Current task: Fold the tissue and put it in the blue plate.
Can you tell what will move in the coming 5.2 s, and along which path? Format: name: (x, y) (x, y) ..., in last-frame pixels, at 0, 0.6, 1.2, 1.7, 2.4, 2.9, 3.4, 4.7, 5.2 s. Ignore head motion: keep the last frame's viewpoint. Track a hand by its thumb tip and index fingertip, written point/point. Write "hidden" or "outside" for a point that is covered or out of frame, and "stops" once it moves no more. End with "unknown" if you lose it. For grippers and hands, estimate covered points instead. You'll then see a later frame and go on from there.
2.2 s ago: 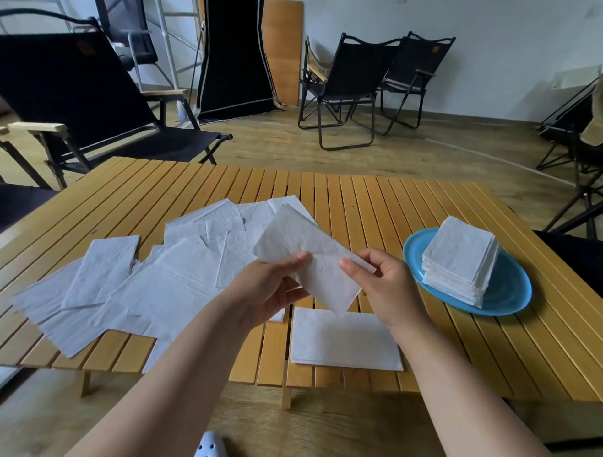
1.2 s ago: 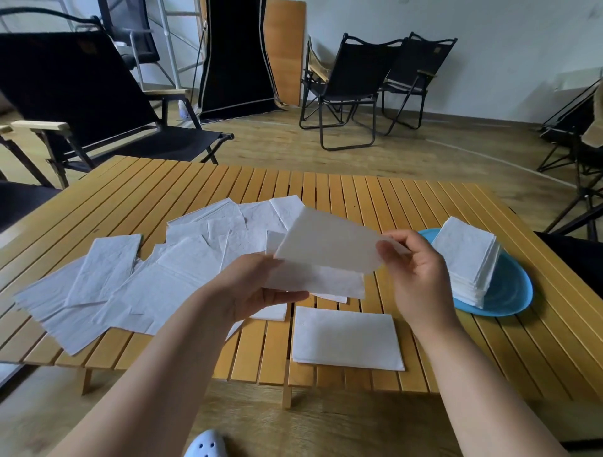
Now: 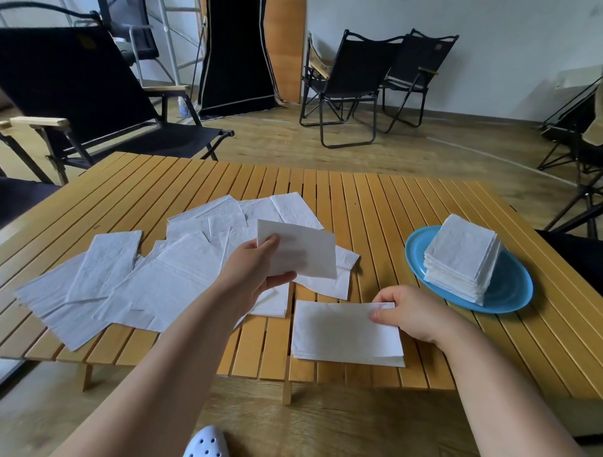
folded white tissue: (298, 250) (345, 271) (350, 326) (345, 332) (335, 330) stops
folded white tissue: (237, 239) (237, 239) (237, 239) (237, 239) (237, 239) (257, 251) (328, 234) (365, 304) (355, 306)
left hand: (278, 239)/(276, 242) (314, 248)/(317, 259) (316, 304)/(311, 308) (313, 304)/(300, 295) (254, 277)/(257, 261) (237, 240)/(246, 249) (284, 229)/(301, 221) (314, 279)/(316, 273) (312, 295)/(308, 297)
right hand: (368, 312)/(370, 315) (376, 259)/(373, 256) (371, 310)/(384, 313) (377, 316)/(379, 295) (342, 318)/(341, 288) (339, 321)/(339, 292) (356, 249)/(349, 250) (371, 279)/(371, 276) (382, 290)/(389, 303)

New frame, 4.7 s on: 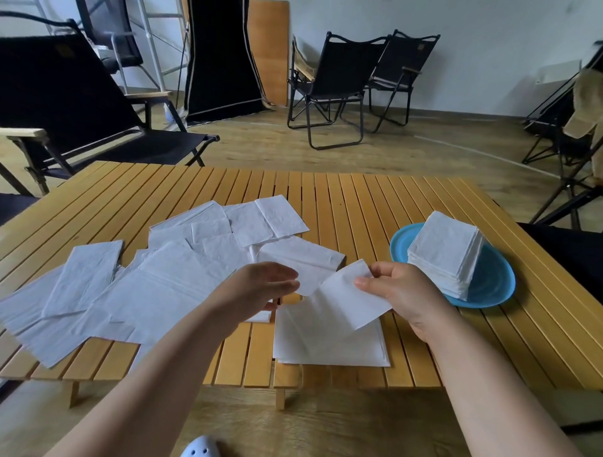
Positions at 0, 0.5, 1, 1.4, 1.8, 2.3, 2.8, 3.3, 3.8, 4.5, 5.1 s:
folded white tissue: (339, 306) (331, 309) (329, 331) (330, 334) (330, 334) (330, 334) (330, 334) (330, 334) (330, 334) hidden hidden
creased white tissue: (303, 261) (303, 261) (303, 261) (303, 261) (300, 260) (315, 262) (322, 276) (316, 278) (326, 294) (328, 331) (328, 333)
left hand: (297, 283)/(299, 276) (296, 299)/(292, 301) (293, 316)/(276, 314) (283, 290)/(283, 287) (285, 278)/(293, 270) (282, 250)/(287, 238) (281, 254)/(279, 233) (281, 262)/(289, 254) (290, 266)/(294, 271) (290, 302)/(286, 303) (270, 287)/(278, 281)
right hand: (354, 280)/(354, 276) (366, 291)/(372, 303) (369, 316)/(377, 317) (359, 296)/(377, 296) (365, 293)/(364, 268) (351, 263)/(347, 259) (351, 255)/(359, 242) (353, 261)/(353, 254) (358, 264)/(358, 265) (362, 310)/(364, 310) (361, 296)/(369, 303)

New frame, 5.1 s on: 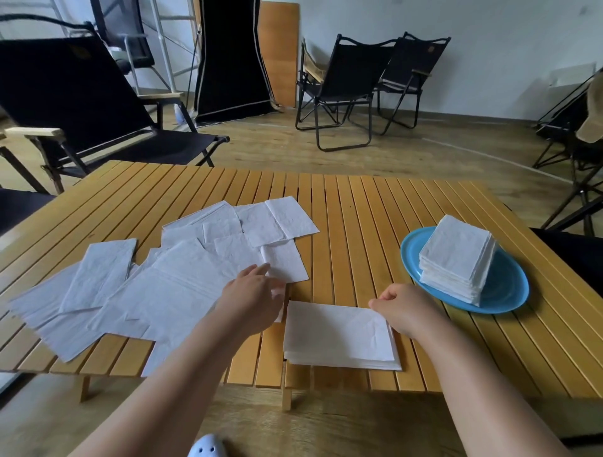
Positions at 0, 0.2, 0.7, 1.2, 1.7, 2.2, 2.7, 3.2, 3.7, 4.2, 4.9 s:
creased white tissue: (266, 257) (266, 257) (292, 237) (325, 264) (335, 270) (339, 290) (341, 332) (339, 333) hidden hidden hidden
small stack of folded tissues: (340, 340) (340, 340) (340, 340) (340, 340) (340, 340) (340, 340) (340, 340) (338, 336) (340, 336) (336, 303) (349, 289)
left hand: (282, 288)/(289, 282) (280, 288)/(285, 289) (296, 254)/(292, 246) (290, 245)/(295, 234) (294, 251)/(297, 247) (293, 264)/(298, 259) (298, 307)/(292, 299) (288, 311)/(278, 323) (295, 314)/(283, 321) (314, 290)/(299, 263) (324, 298)/(323, 289)
right hand: (372, 299)/(380, 306) (371, 298)/(379, 306) (371, 285)/(372, 283) (352, 265)/(364, 232) (367, 258)/(370, 254) (366, 270)/(367, 271) (366, 309)/(373, 308) (377, 306)/(388, 319) (367, 316)/(378, 312) (357, 291)/(360, 266) (376, 268)/(381, 267)

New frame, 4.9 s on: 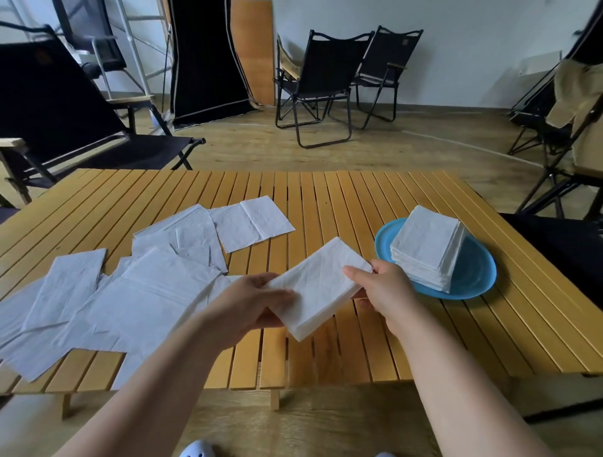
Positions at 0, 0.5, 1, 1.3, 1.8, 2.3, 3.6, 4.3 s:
small stack of folded tissues: (318, 286) (373, 250) (433, 230) (428, 237) (431, 232) (384, 225) (374, 239) (374, 239)
left hand: (295, 297)/(295, 287) (346, 246)/(346, 230) (409, 216)/(410, 211) (419, 230)/(406, 215) (430, 241)/(418, 233) (392, 236)/(374, 224) (267, 288)/(260, 263) (245, 319)/(246, 281)
right hand: (346, 263)/(352, 261) (402, 234)/(399, 242) (459, 213)/(456, 222) (450, 222)/(453, 227) (446, 233)/(446, 236) (398, 223)/(397, 224) (328, 269)/(330, 269) (307, 291)/(311, 268)

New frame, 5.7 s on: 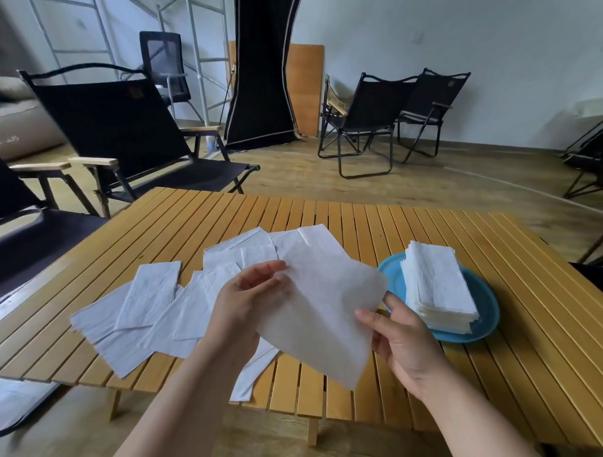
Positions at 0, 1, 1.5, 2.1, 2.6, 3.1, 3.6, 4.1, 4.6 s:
large white tissue: (320, 311) (326, 326) (359, 342) (366, 377) (373, 381) stops
folded white tissue: hidden (233, 294) (233, 294) (233, 294) (233, 294) (228, 282) (230, 280) (339, 309) (369, 334)
left hand: (284, 277)/(287, 268) (307, 303)/(306, 301) (320, 313)/(316, 318) (313, 330)/(316, 321) (289, 331)/(294, 303) (249, 319)/(249, 291) (246, 291)/(245, 296) (303, 278)/(316, 283) (324, 314)/(322, 308)
right hand: (357, 312)/(358, 286) (358, 320)/(360, 312) (379, 312)/(383, 317) (389, 353)/(390, 356) (399, 354)/(395, 350) (387, 342)/(397, 339) (389, 338)/(398, 340) (365, 314)/(376, 280) (394, 321)/(398, 315)

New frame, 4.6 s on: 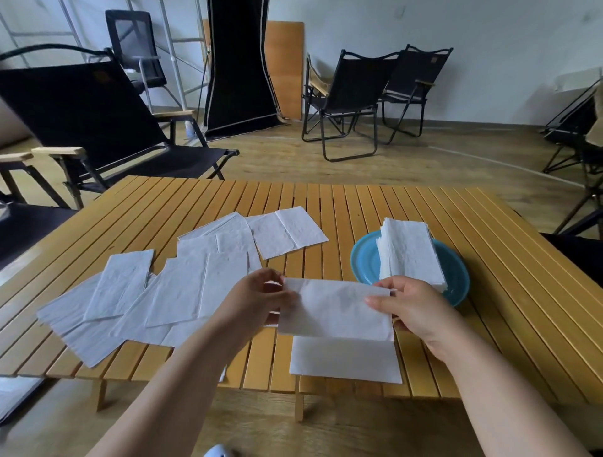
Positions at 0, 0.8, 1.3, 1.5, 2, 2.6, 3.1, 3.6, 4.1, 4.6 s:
folded white tissue: (335, 309) (346, 350) (337, 342) (332, 345) (332, 351) stops
white tissue with center crease: (286, 231) (286, 231) (286, 231) (286, 231) (286, 231) (286, 231) (317, 220) (321, 282) (324, 308) (331, 312)
left hand: (295, 293)/(293, 288) (305, 328)/(308, 312) (301, 323)/(302, 317) (292, 322)/(293, 308) (310, 282)/(306, 266) (322, 259)/(313, 241) (309, 235)/(310, 229) (288, 266)/(296, 254) (288, 286)/(295, 281) (295, 283)/(294, 288)
right hand: (364, 296)/(369, 291) (375, 345)/(384, 323) (366, 334)/(370, 325) (360, 336)/(362, 309) (357, 310)/(364, 296) (364, 302)/(370, 291) (361, 300)/(367, 284) (364, 273)/(384, 239) (359, 288)/(358, 284) (364, 282)/(365, 284)

